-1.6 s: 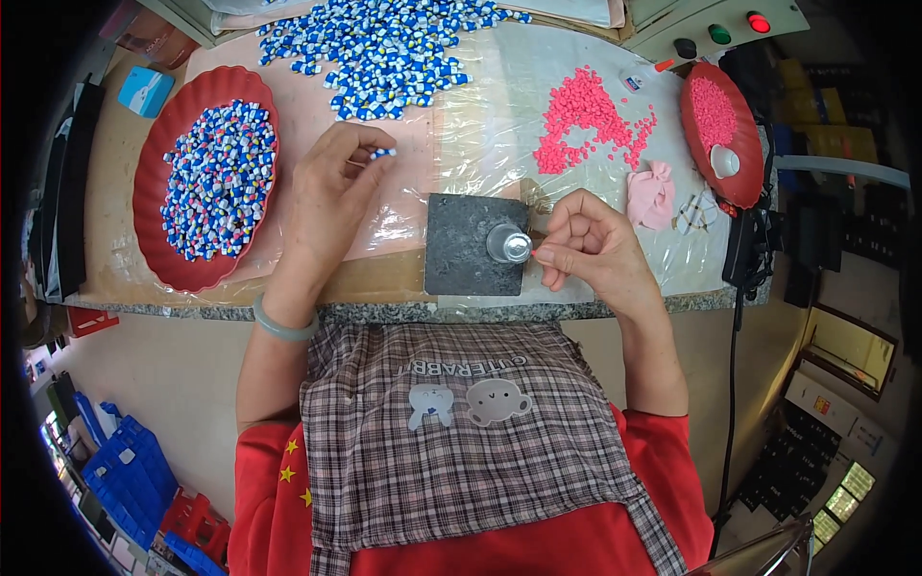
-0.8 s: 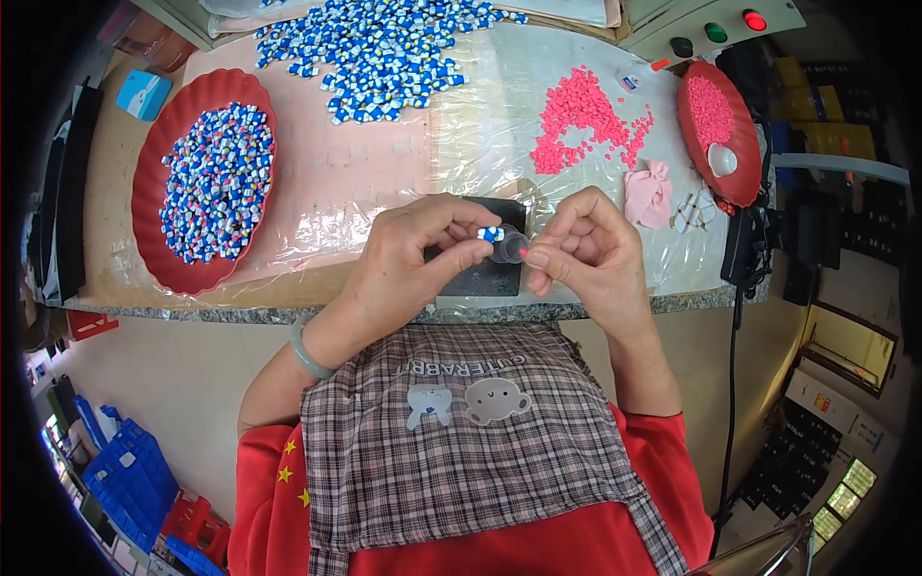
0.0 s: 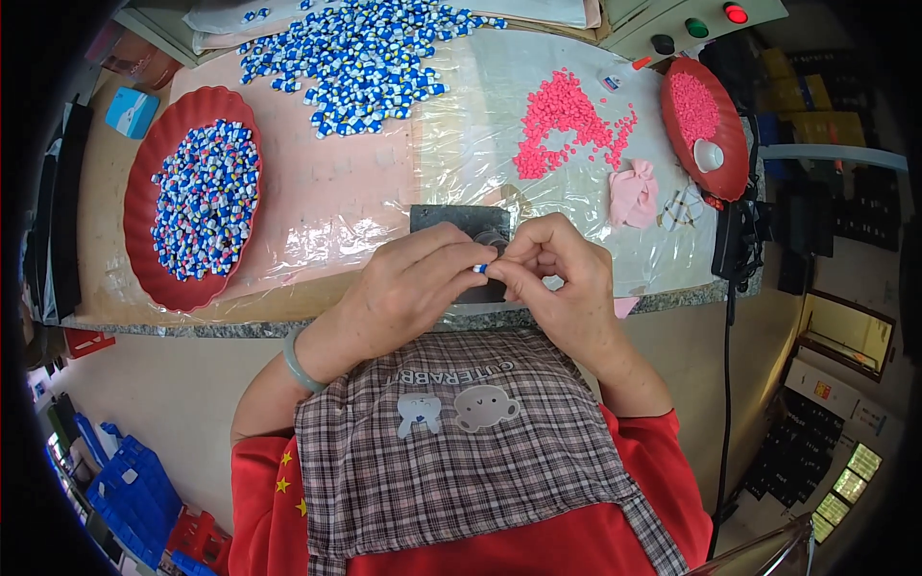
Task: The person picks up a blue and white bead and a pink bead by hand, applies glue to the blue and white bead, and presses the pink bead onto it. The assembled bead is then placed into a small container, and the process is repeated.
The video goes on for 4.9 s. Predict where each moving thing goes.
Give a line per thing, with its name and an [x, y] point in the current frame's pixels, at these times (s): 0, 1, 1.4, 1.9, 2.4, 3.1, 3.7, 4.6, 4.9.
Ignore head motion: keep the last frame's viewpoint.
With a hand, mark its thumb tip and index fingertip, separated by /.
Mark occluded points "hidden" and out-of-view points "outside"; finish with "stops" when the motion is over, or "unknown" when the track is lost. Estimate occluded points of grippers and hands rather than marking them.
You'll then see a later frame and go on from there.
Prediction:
blue and white bead: [480, 268] hidden hidden hidden hidden [412, 234] [427, 252] [387, 229] [373, 222]
blue and white bead: hidden [372, 127] [377, 124] [404, 165] [442, 203] [459, 230] [487, 247] [483, 256] [391, 187]
small pink bead: hidden hidden [546, 219] [539, 225] [535, 234] [517, 258] [514, 260] hidden hidden
left hand: [478, 276]/[484, 249] [367, 136]/[372, 116] [375, 132]/[376, 115] [391, 154]/[407, 155] [429, 202]/[445, 190] [450, 234]/[465, 219] [476, 260]/[480, 238] [479, 261]/[489, 240] [380, 193]/[394, 175]
right hand: [499, 262]/[513, 250] [564, 191]/[561, 183] [553, 215]/[547, 208] [546, 221]/[540, 216] [541, 229]/[542, 217] [523, 253]/[541, 242] [520, 257]/[547, 237] [499, 255]/[521, 244] [569, 187]/[575, 181]

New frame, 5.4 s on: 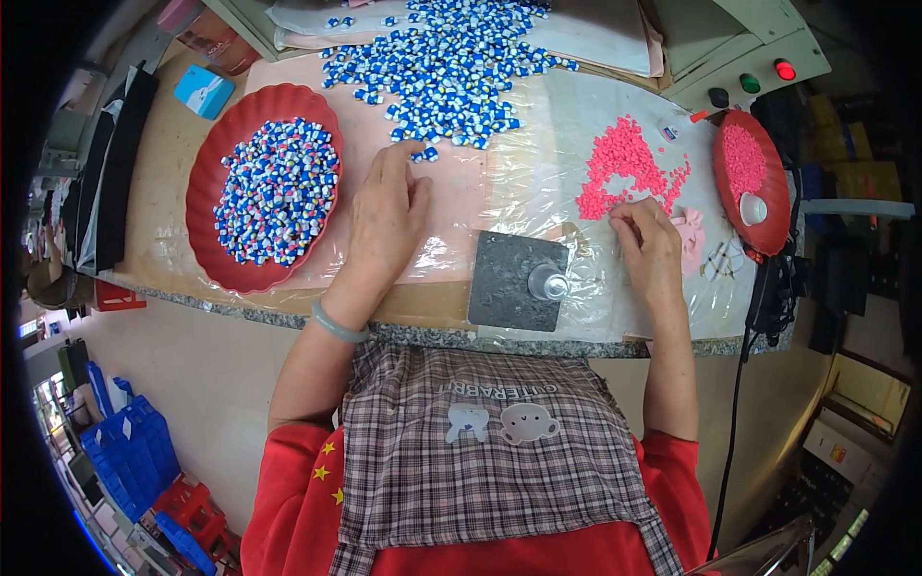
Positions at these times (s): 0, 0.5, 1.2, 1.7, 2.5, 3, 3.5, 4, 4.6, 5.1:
blue and white bead: hidden hidden [464, 260] [469, 266] [488, 266] [498, 279] hidden hidden hidden hidden
blue and white bead: [429, 154] [428, 146] [500, 245] [509, 248] [532, 272] [539, 280] [538, 285] hidden hidden hidden
small pink bead: hidden [604, 228] [595, 261] [575, 289] [562, 290] [547, 286] hidden hidden hidden hidden
blue and white bead: hidden hidden hidden hidden hidden hidden [416, 150] [416, 150] [418, 151] [495, 226]
small pink bead: hidden hidden hidden hidden hidden hidden hidden hidden [606, 250] [580, 278]
left hand: [421, 181]/[417, 150] [429, 156]/[422, 143] [488, 233]/[500, 239] [496, 237]/[518, 237] [523, 280]/[534, 263] [530, 289]/[541, 270] [533, 290]/[547, 270] [406, 188]/[421, 183] [422, 161]/[417, 142] [479, 204]/[491, 210]
right hand: [621, 220]/[624, 215] [614, 234]/[615, 224] [596, 263]/[602, 257] [581, 291]/[578, 279] [568, 293]/[583, 274] [553, 289]/[573, 269] [550, 285]/[567, 271] [609, 210]/[611, 202] [611, 247]/[607, 239] [587, 280]/[584, 273]

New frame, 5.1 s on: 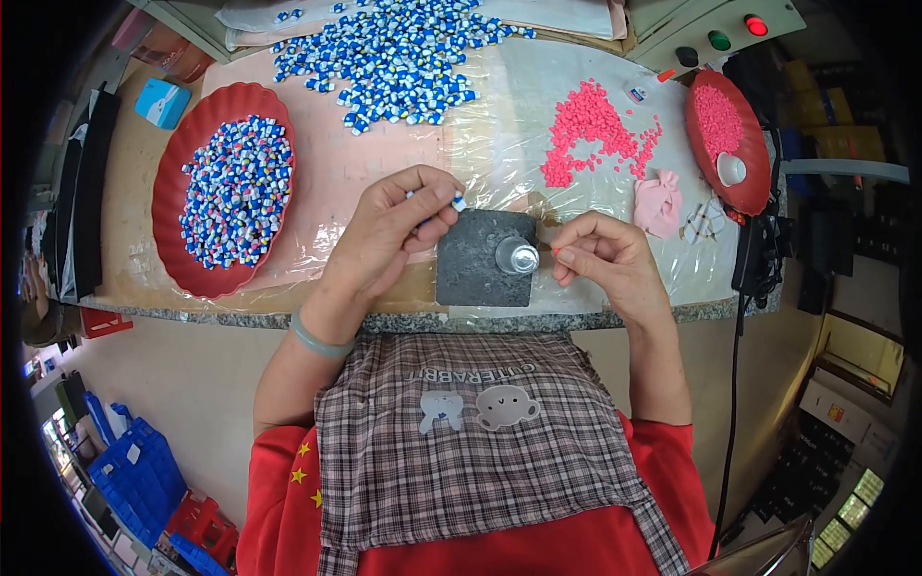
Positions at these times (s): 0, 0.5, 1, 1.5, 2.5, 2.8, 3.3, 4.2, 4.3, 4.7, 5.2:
blue and white bead: [458, 203] [478, 230] [495, 245] [512, 256] [427, 206] [400, 182] hidden hidden hidden hidden hidden
small pink bead: [555, 251] [538, 267] [536, 265] [527, 262] hidden hidden hidden hidden hidden hidden hidden
small pink bead: hidden hidden hidden hidden hidden hidden hidden [590, 214] [588, 213] [579, 226] [571, 241]
left hand: [442, 183]/[456, 188] [463, 215]/[484, 217] [488, 252]/[501, 238] [504, 267]/[511, 244] [410, 192]/[432, 192] [387, 167]/[408, 160] [315, 121]/[327, 113] [413, 130]/[418, 111] [416, 132]/[421, 114] [420, 149]/[427, 132] [425, 155]/[433, 144]
right hand: [562, 252]/[558, 245] [545, 268]/[546, 260] [539, 269]/[550, 259] [535, 263]/[545, 250] [585, 195]/[588, 185] [573, 184]/[576, 178] [586, 196]/[589, 194] [595, 211]/[592, 204] [592, 211]/[587, 202] [585, 222]/[579, 218] [574, 237]/[573, 231]

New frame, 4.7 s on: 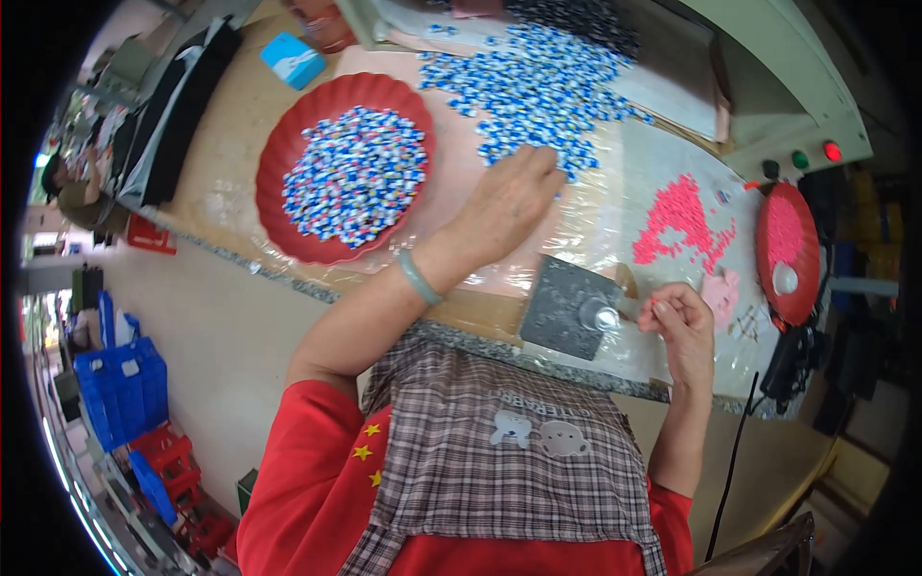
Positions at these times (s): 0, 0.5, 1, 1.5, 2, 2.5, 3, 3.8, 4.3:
blue and white bead: hidden hidden [568, 231] [574, 259] [587, 293] [600, 311] [598, 319] [506, 196] hidden
small pink bead: [653, 304] [643, 315] [633, 323] [616, 327] [613, 327] [611, 319] hidden hidden hidden
left hand: [544, 198]/[555, 185] [548, 205]/[558, 198] [565, 240]/[576, 225] [568, 263]/[578, 250] [579, 299]/[591, 284] [588, 316]/[600, 299] [591, 321]/[605, 309] [536, 204]/[548, 189] [573, 189]/[574, 176]
right hand: [659, 301]/[655, 297] [647, 312]/[647, 306] [638, 322]/[648, 314] [620, 329]/[636, 318] [616, 328]/[634, 319] [617, 321]/[637, 313] [608, 319]/[624, 317] [659, 268]/[663, 262] [649, 298]/[651, 292]

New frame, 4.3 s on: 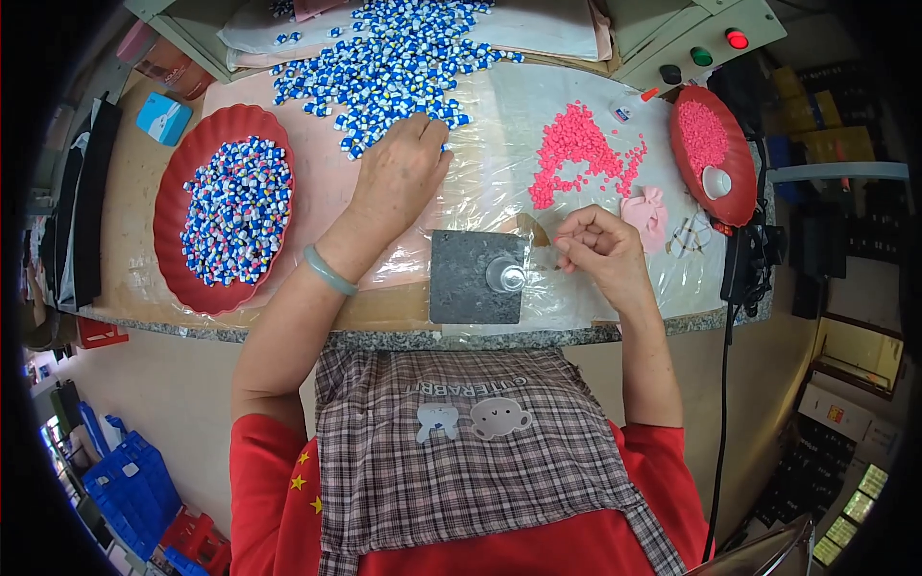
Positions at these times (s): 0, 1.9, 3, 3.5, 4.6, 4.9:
blue and white bead: [444, 147] [504, 268] [475, 254] [408, 236] hidden hidden
small pink bead: [556, 240] [519, 276] [486, 258] hidden hidden hidden
left hand: [444, 154]/[441, 139] [495, 278]/[499, 259] [467, 261]/[478, 246] [412, 212]/[435, 209] [392, 190]/[415, 183] [388, 143]/[403, 136]
right hand: [560, 240]/[561, 233] [525, 277]/[542, 265] [558, 242]/[564, 236] [568, 203]/[566, 192] [572, 233]/[571, 221] [569, 235]/[570, 228]

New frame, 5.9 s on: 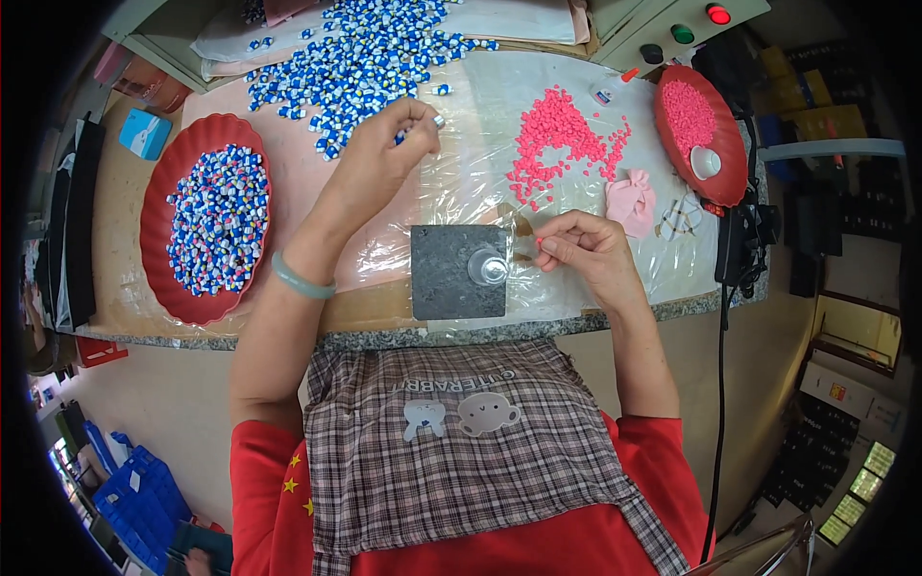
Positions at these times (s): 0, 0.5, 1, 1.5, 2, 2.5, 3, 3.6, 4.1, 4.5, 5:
blue and white bead: [436, 121] [428, 219] [431, 242] [449, 249] [478, 265] [482, 274] [414, 222] hidden hidden hidden hidden
small pink bead: [539, 242] [528, 256] [516, 272] [510, 275] [497, 271] [460, 248] [424, 226] hidden hidden hidden hidden
blue and white bead: hidden hidden hidden hidden hidden hidden hidden hidden [429, 113] [440, 170] [439, 197]
small pink bead: hidden hidden hidden hidden hidden hidden hidden hidden [541, 230] [536, 246] [517, 271]
left hand: [436, 129]/[433, 128] [414, 202]/[438, 211] [422, 221]/[445, 231] [440, 255]/[463, 239] [473, 274]/[479, 257] [478, 283]/[485, 263] [403, 224]/[422, 215] [383, 149]/[398, 152] [427, 121]/[429, 108] [424, 176]/[451, 164] [433, 199]/[450, 181]
right hand: [545, 242]/[538, 232] [533, 254]/[528, 246] [521, 273]/[531, 257] [516, 274]/[531, 251] [506, 272]/[526, 250] [495, 274]/[514, 256] [561, 214]/[563, 206] [558, 205]/[558, 198] [546, 227]/[543, 224] [540, 246]/[535, 237] [522, 270]/[528, 255]

